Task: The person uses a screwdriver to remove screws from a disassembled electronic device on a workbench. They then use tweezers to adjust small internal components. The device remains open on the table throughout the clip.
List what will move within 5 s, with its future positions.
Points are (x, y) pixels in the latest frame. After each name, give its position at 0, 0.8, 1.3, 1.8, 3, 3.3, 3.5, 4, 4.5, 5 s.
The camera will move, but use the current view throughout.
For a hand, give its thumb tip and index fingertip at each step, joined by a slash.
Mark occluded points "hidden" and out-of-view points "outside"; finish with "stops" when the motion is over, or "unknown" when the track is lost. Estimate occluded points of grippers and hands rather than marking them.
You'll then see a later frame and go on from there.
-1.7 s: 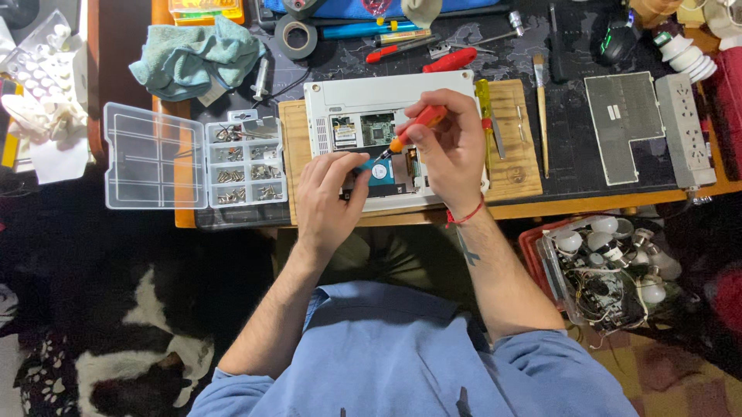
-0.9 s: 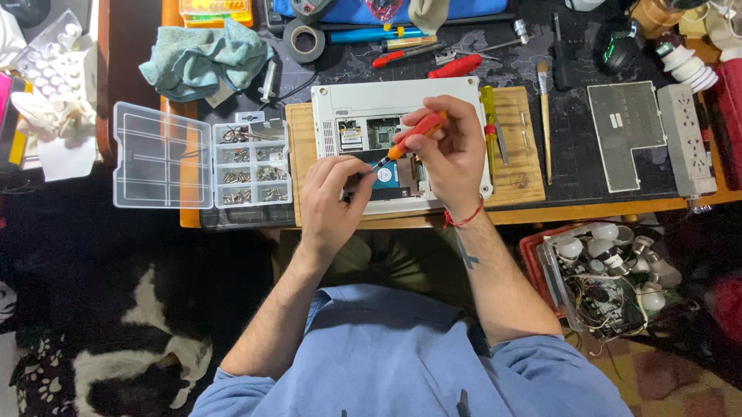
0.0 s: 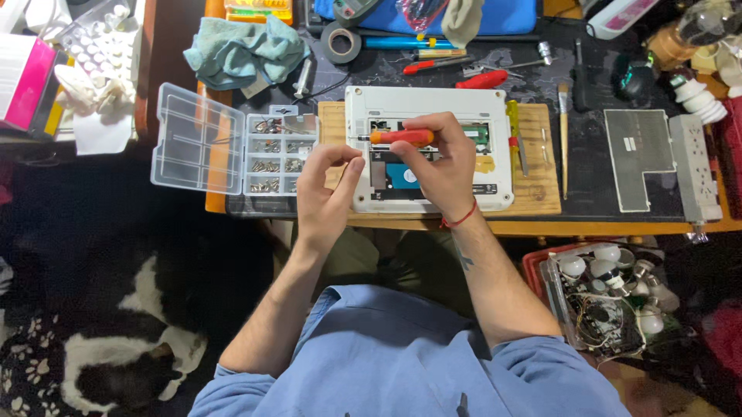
red and orange screwdriver: (397, 137) (382, 148) (390, 145) (454, 131) (484, 176) (497, 144) (491, 147) (485, 147) (469, 157) (520, 129)
left hand: (360, 158)/(357, 153) (305, 136)/(305, 131) (291, 133)/(294, 119) (361, 155)/(370, 146) (397, 163)/(414, 157) (394, 160)/(412, 155) (390, 158)/(406, 153) (370, 152)/(386, 145) (363, 151)/(381, 141) (374, 157)/(392, 148)
right hand: (392, 145)/(410, 123) (380, 158)/(393, 137) (388, 152)/(401, 130) (452, 133)/(465, 113) (467, 188)/(475, 168) (488, 146)/(494, 128) (487, 150)/(492, 129) (478, 149)/(485, 131) (467, 166)/(472, 140) (524, 140)/(536, 110)

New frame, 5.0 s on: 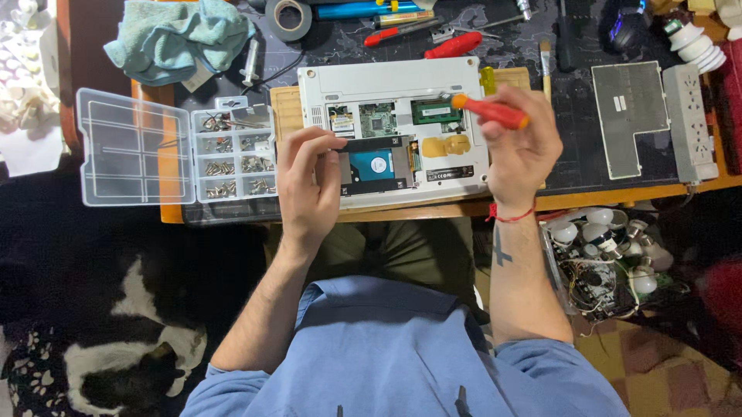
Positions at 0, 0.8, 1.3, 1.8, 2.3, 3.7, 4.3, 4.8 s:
red and orange screwdriver: (487, 110) (479, 111) (528, 120) (548, 136) (531, 131) hidden (523, 124) (523, 124)
metal tweezers: (501, 127) (501, 127) (501, 127) (501, 127) (501, 127) (500, 101) (485, 134) (455, 132)
left hand: (329, 153)/(346, 143) (337, 151)/(351, 144) (342, 151)/(353, 144) (340, 149)/(352, 144) (452, 173)/(472, 171) (481, 182)/(484, 181) (456, 139)/(457, 112) (433, 129)/(443, 119)
right hand: (491, 123)/(503, 86) (478, 123)/(498, 99) (540, 129)/(551, 113) (545, 149)/(567, 150) (527, 137)/(547, 144) (505, 108)/(514, 111) (476, 123)/(477, 113) (445, 141)/(454, 115)

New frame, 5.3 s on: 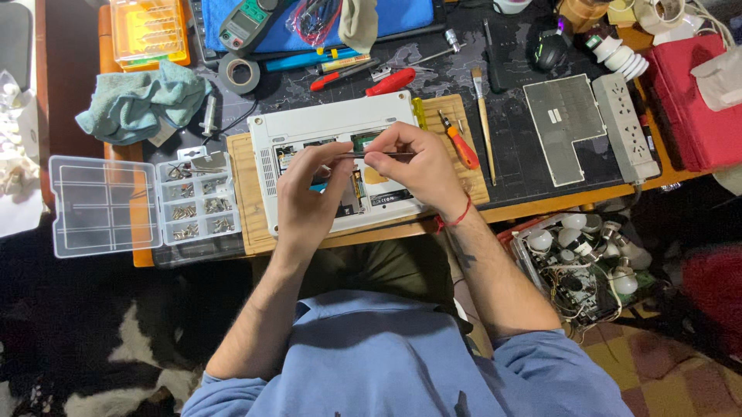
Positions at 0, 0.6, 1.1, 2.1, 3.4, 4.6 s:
metal tweezers: (385, 154) (391, 129) (381, 131) (382, 128) stops
left hand: (348, 162)/(350, 145) (313, 147)/(319, 135) (311, 162)/(316, 155) (297, 164)/(304, 161) stops
right hand: (365, 158)/(368, 145) (371, 130)/(372, 122) (362, 134)/(362, 128) (367, 138)/(370, 130) (370, 133)/(372, 122) (368, 129)/(367, 123)

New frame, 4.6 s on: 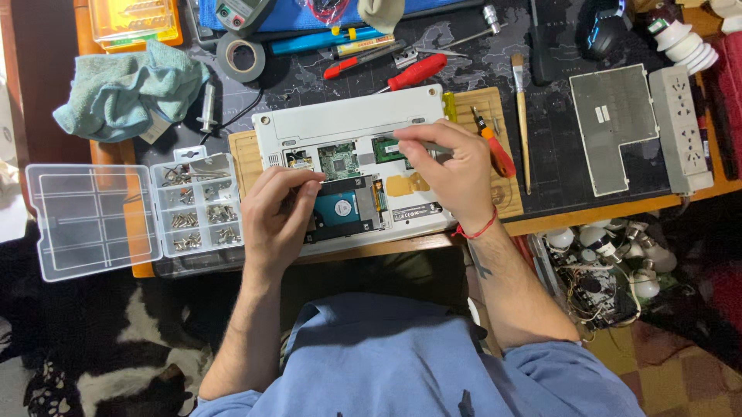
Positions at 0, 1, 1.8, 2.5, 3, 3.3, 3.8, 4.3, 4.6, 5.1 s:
metal tweezers: (422, 144) (415, 143) (414, 144) (412, 144) (412, 144) (414, 143) (412, 145) (427, 141) (464, 121) (462, 131)
right hand: (396, 142)/(396, 135) (391, 140)/(391, 138) (391, 145)/(390, 144) (390, 144)/(389, 145) (390, 143)/(390, 144) (391, 143)/(389, 143) (390, 145)/(390, 145) (410, 131)/(405, 135) (452, 115)/(438, 126) (455, 122)/(443, 131)

